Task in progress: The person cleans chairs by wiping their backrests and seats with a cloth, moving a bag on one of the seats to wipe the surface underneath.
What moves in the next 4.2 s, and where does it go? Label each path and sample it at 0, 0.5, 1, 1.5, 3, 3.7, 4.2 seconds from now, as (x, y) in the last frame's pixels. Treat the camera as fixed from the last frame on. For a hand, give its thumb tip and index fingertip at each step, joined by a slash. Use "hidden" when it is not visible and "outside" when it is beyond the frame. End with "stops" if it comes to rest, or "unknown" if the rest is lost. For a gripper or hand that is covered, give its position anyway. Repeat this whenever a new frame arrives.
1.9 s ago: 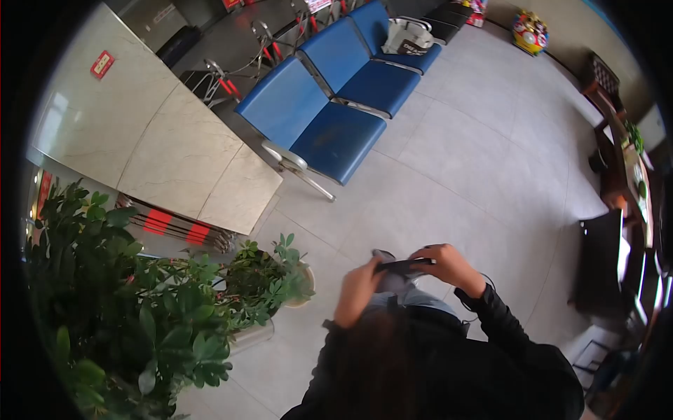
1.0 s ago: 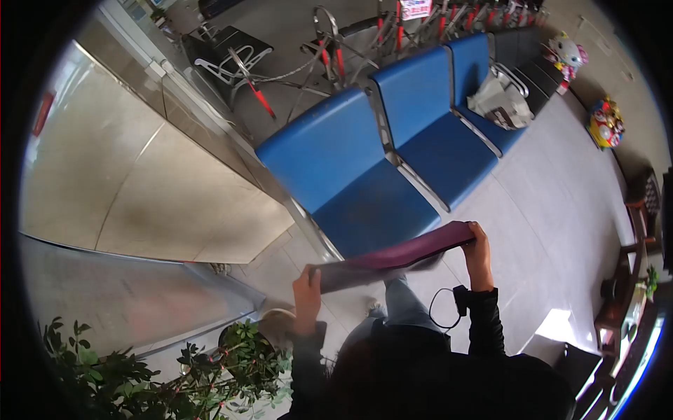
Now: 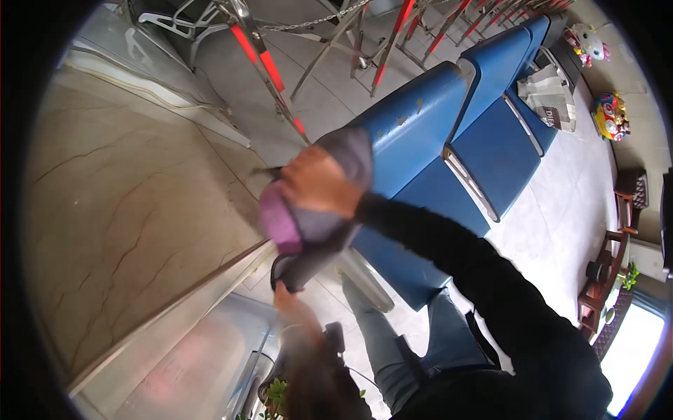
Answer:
purple and gray cloth: (313, 215) (420, 105) (329, 179) (425, 99) (329, 171) (451, 94) (394, 129)
left hand: (277, 281)/(283, 275) (415, 142)/(408, 134) (310, 216)/(280, 224) (422, 120)/(415, 107) (316, 198)/(291, 188) (445, 117)/(448, 99) (296, 169)/(295, 170)
right hand: (284, 187)/(295, 178) (427, 88)/(424, 74) (304, 177)/(307, 165) (439, 81)/(438, 66) (311, 163)/(319, 159) (455, 100)/(465, 88) (386, 130)/(379, 107)

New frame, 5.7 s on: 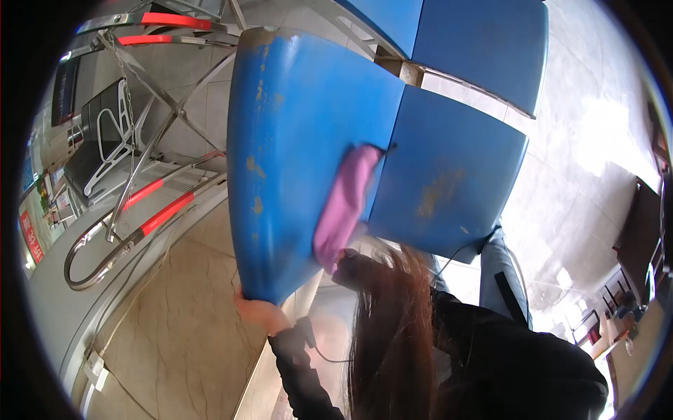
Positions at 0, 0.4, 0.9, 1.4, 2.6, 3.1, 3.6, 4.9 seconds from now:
purple and gray cloth: (348, 205) hidden hidden hidden (316, 223) (358, 212) (359, 207) (303, 278)

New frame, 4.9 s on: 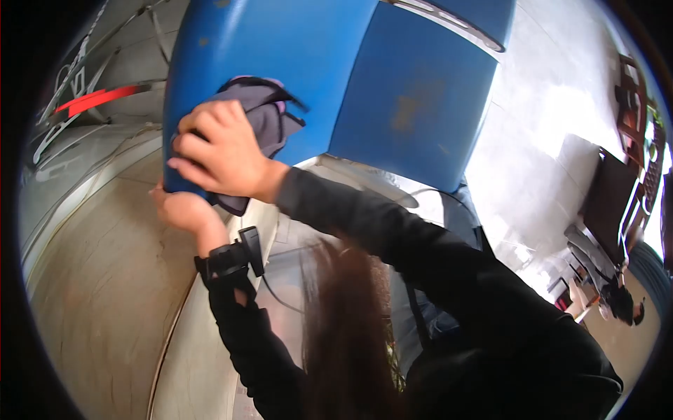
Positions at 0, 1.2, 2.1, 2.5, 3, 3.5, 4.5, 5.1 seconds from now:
purple and gray cloth: (252, 121) (211, 129) (231, 44) outside outside (433, 48) (440, 20) (395, 13)
left hand: (157, 185)/(170, 171) (148, 197)/(159, 179) (141, 150)/(161, 167) (143, 138)/(170, 150) (143, 155)/(164, 158) (142, 163)/(164, 164) (142, 170)/(154, 178) (141, 185)/(148, 192)
right hand: (178, 167)/(181, 150) (148, 151)/(150, 137) (160, 84)/(164, 70) unknown

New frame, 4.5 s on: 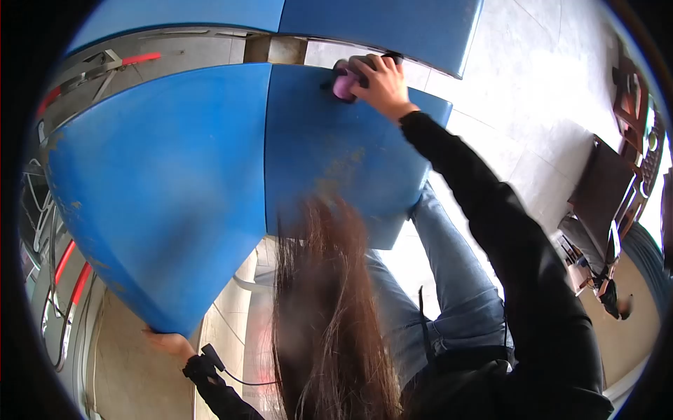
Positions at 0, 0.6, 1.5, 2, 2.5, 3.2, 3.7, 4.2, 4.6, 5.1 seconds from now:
purple and gray cloth: (354, 78) (293, 88) (278, 157) (382, 118) (374, 190) (286, 63) (435, 147) (393, 176) (381, 170) (368, 248)
left hand: (144, 329)/(150, 317) (146, 328)/(149, 318) (148, 351)/(139, 326) (145, 345)/(138, 326) (146, 344)/(143, 329) (146, 339)/(147, 327) (144, 339)/(146, 323) (147, 342)/(146, 325) (145, 348)/(145, 325) (139, 339)/(139, 317)
right hand: (357, 87)/(354, 62) (302, 96)/(288, 76) (286, 161)/(277, 147) (385, 125)/(385, 109) (384, 202)/(372, 198) (283, 76)/(289, 59) (437, 164)/(424, 157) (395, 190)/(394, 171) (391, 178)/(388, 162) (377, 254)/(369, 254)

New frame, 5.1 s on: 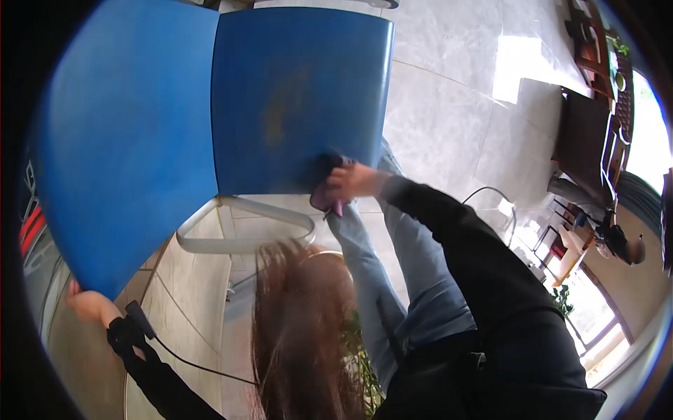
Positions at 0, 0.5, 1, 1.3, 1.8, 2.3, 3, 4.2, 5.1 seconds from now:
purple and gray cloth: (330, 185) (382, 15) (395, 42) (321, 81) (212, 139) (272, 254) (192, 238) (194, 241) (285, 241)
left hand: (68, 295)/(75, 275) (73, 295)/(78, 283) (79, 286)/(80, 287) (77, 292)/(83, 286) (81, 302)/(78, 285) (171, 312)/(169, 300) (279, 237)/(283, 228) (177, 240)/(191, 228) (176, 249)/(189, 229)
right hand: (343, 191)/(333, 192) (383, 21)/(395, 18) (396, 38)/(389, 46) (330, 98)/(321, 76) (222, 155)/(215, 139) (291, 263)/(268, 260) (187, 241)/(182, 234) (199, 242)/(199, 242) (289, 247)/(290, 234)

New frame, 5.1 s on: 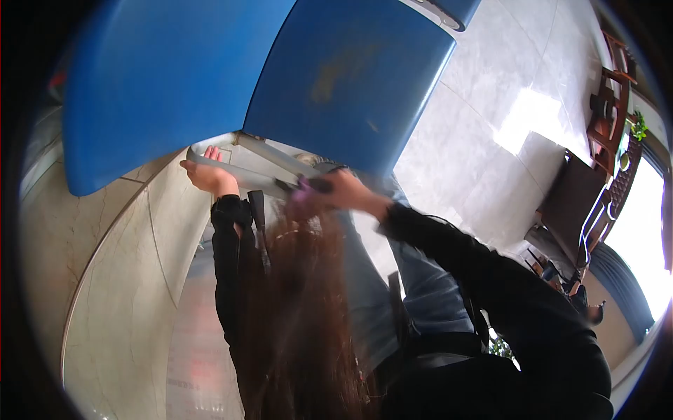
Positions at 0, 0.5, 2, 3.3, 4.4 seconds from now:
purple and gray cloth: (307, 192) (317, 162) (306, 127) (478, 153) (517, 6)
left hand: (180, 166)/(200, 152) (182, 163)/(205, 151) (192, 162)/(206, 156) (406, 195)/(400, 183) outside
right hand: (311, 199)/(313, 187) (321, 177)/(320, 170) (309, 127)/(297, 119) (483, 153)/(482, 143) (543, 40)/(517, 19)

